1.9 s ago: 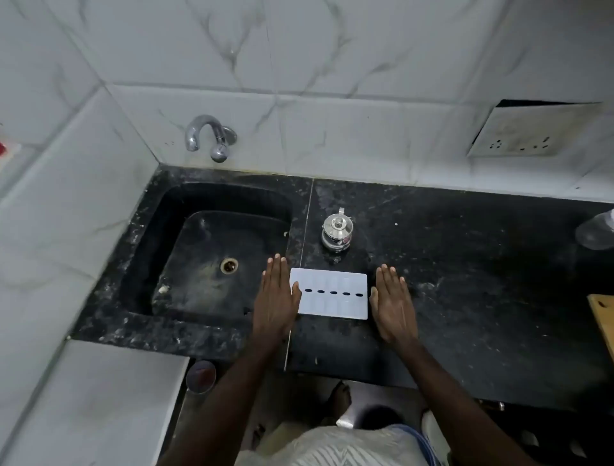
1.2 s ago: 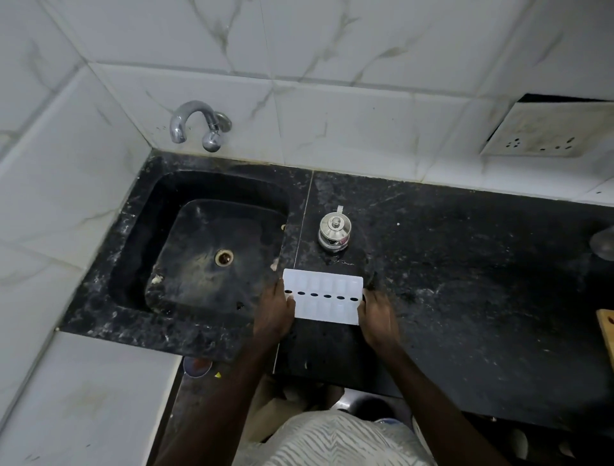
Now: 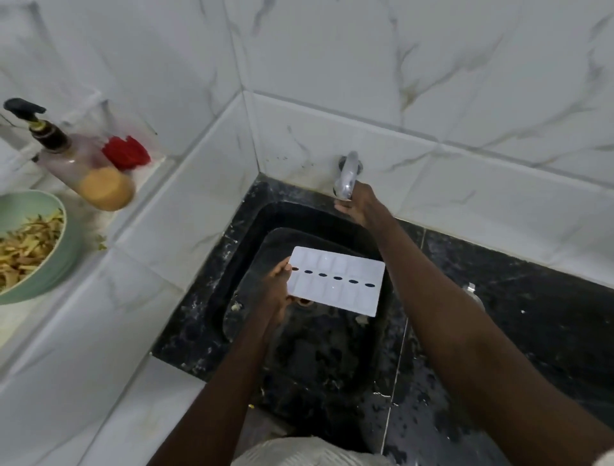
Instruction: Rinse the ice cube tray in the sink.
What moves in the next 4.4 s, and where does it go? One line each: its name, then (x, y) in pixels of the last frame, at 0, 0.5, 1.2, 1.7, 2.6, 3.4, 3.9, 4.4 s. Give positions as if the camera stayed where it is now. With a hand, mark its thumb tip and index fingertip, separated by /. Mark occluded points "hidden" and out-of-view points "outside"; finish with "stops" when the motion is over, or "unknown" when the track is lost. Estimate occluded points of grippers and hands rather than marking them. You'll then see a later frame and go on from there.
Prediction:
white ice cube tray: (335, 280) (352, 270) (360, 267) (356, 268) (358, 265) (350, 274) (354, 263) (356, 259)
left hand: (290, 268)/(297, 261) (311, 255)/(317, 249) (320, 253)/(325, 246) (314, 254)/(318, 248) (312, 257)/(314, 250) (309, 269)/(311, 269) (312, 258)/(314, 254) (312, 252)/(314, 245)
right hand: (344, 185)/(337, 189) (343, 186)/(340, 191) (352, 191)/(350, 191) (350, 188)/(348, 199) (319, 253)/(317, 251) (330, 253)/(330, 246) (330, 260)/(328, 257) (334, 248)/(335, 244)

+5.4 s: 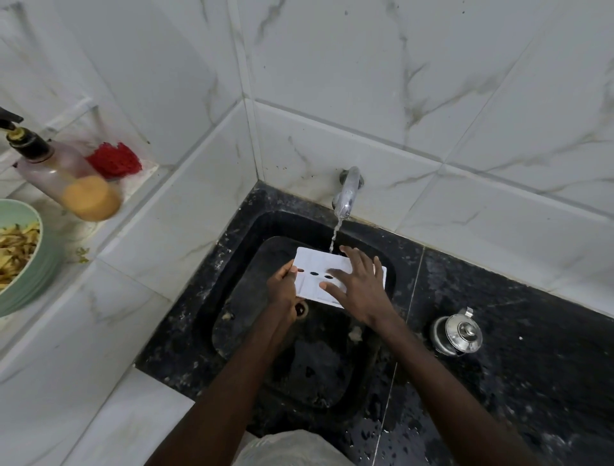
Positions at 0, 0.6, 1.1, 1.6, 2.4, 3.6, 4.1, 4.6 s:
white ice cube tray: (339, 278) (341, 278) (329, 278) (325, 277) (320, 270) (305, 272) (307, 273) (314, 272)
left hand: (296, 271)/(299, 263) (298, 270)/(300, 263) (287, 271)/(289, 264) (283, 270)/(285, 264) (304, 264)/(305, 266) (288, 267)/(290, 267) (281, 265)/(288, 266) (286, 265)/(293, 266)
right hand: (326, 279)/(330, 273) (322, 280)/(331, 269) (330, 283)/(335, 277) (330, 276)/(334, 270) (334, 274)/(344, 262) (335, 282)/(341, 275) (348, 276)/(358, 261) (334, 280)/(355, 252)

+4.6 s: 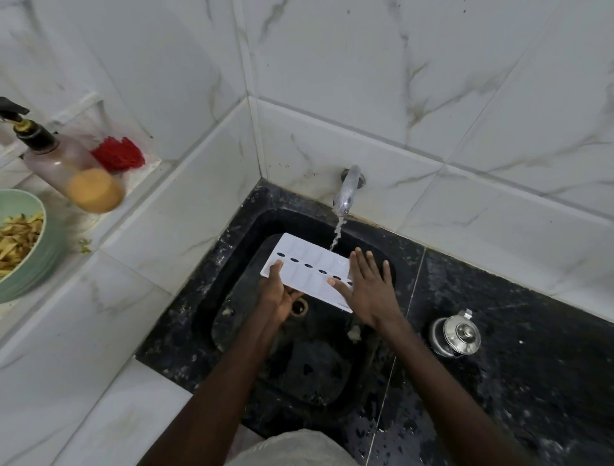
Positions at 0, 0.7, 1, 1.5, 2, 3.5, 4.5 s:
white ice cube tray: (313, 269) (341, 289) (337, 289) (339, 283) (330, 279) (304, 261) (287, 259)
left hand: (285, 261)/(293, 263) (307, 269)/(316, 273) (305, 271)/(314, 271) (307, 259)/(316, 258) (297, 265)/(306, 264) (279, 250)/(281, 252) (259, 250)/(263, 251)
right hand: (332, 277)/(355, 251) (301, 267)/(319, 244) (302, 275)/(303, 254) (302, 269)/(303, 247) (301, 277)/(301, 248) (313, 292)/(309, 259) (318, 305)/(315, 270)

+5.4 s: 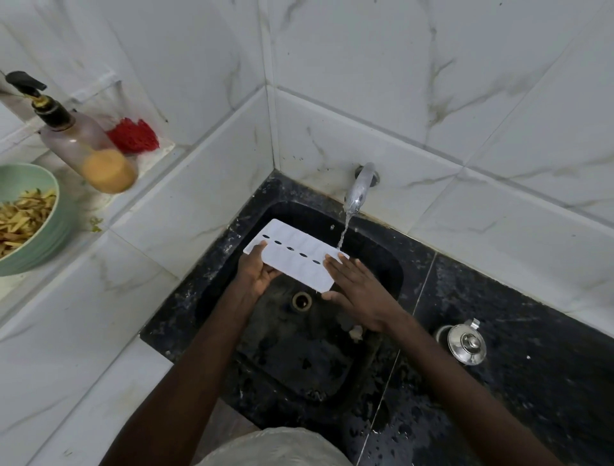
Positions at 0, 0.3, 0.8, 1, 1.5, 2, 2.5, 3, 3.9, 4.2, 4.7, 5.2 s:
white ice cube tray: (296, 253) (311, 264) (303, 298) (326, 302) (338, 294) (339, 293) (333, 285) (331, 284) (328, 282) (326, 282) (331, 286) (326, 278)
left hand: (268, 244)/(271, 244) (289, 259)/(296, 258) (283, 259)/(310, 282) (318, 282)/(326, 286) (327, 279)/(330, 269) (326, 280)/(327, 268) (321, 275)/(321, 263) (318, 273)/(317, 265) (317, 270)/(314, 262) (315, 271)/(312, 263) (318, 274)/(317, 265) (314, 272)/(312, 264)
right hand: (325, 293)/(326, 258) (345, 273)/(359, 259) (333, 276)/(333, 246) (330, 264)/(334, 243) (320, 271)/(324, 257) (329, 259)/(335, 249) (324, 272)/(329, 255) (321, 273)/(323, 262) (335, 276)/(339, 270) (330, 279)/(332, 273) (338, 273)/(344, 266) (326, 285)/(330, 271)

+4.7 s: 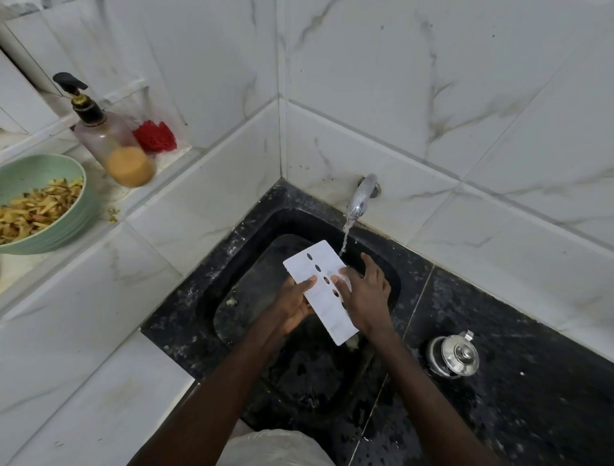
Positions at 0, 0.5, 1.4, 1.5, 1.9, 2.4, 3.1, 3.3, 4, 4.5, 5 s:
white ice cube tray: (330, 289) (325, 282) (322, 273) (325, 275) (326, 272) (312, 268) (312, 269) (307, 268) (324, 277) (333, 285) (323, 280)
left hand: (318, 277)/(317, 268) (314, 275)/(313, 268) (311, 271)/(308, 262) (314, 272)/(310, 264) (314, 271)/(312, 261) (301, 268)/(299, 259) (302, 264)/(295, 259) (296, 263)/(290, 258) (314, 274)/(310, 264) (317, 276)/(319, 266) (308, 274)/(312, 267)
right hand: (337, 277)/(343, 271) (325, 288)/(329, 275) (332, 282)/(335, 275) (339, 279)/(343, 273) (333, 277)/(341, 265) (330, 282)/(333, 274) (339, 285)/(347, 276) (339, 295)/(342, 282) (328, 273)/(349, 252) (310, 257)/(328, 235) (304, 285)/(309, 258)

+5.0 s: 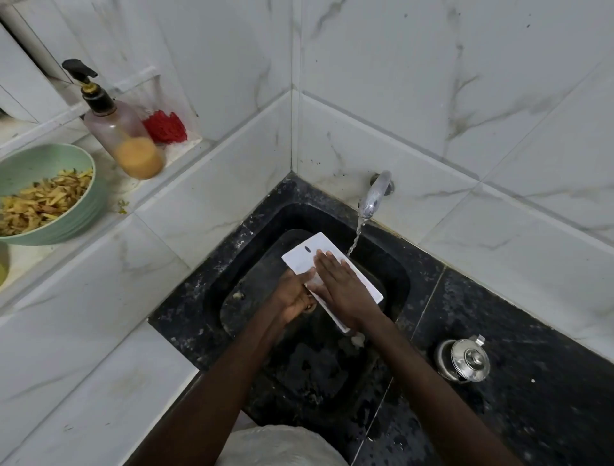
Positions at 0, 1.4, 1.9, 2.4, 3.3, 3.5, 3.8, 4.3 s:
white ice cube tray: (332, 279) (329, 300) (320, 294) (323, 283) (322, 274) (330, 272) (334, 274) (325, 269)
left hand: (316, 272)/(321, 265) (310, 286)/(298, 289) (319, 293)/(306, 287) (321, 281)/(310, 275) (317, 272)/(307, 266) (323, 272)/(316, 263) (328, 273)/(321, 265) (323, 266)/(312, 258)
right hand: (312, 283)/(318, 255) (337, 329)/(337, 326) (342, 319)/(341, 313) (345, 280)/(342, 271) (347, 283)/(345, 271) (343, 267)/(347, 247) (342, 257)/(348, 235) (356, 287)/(352, 277)

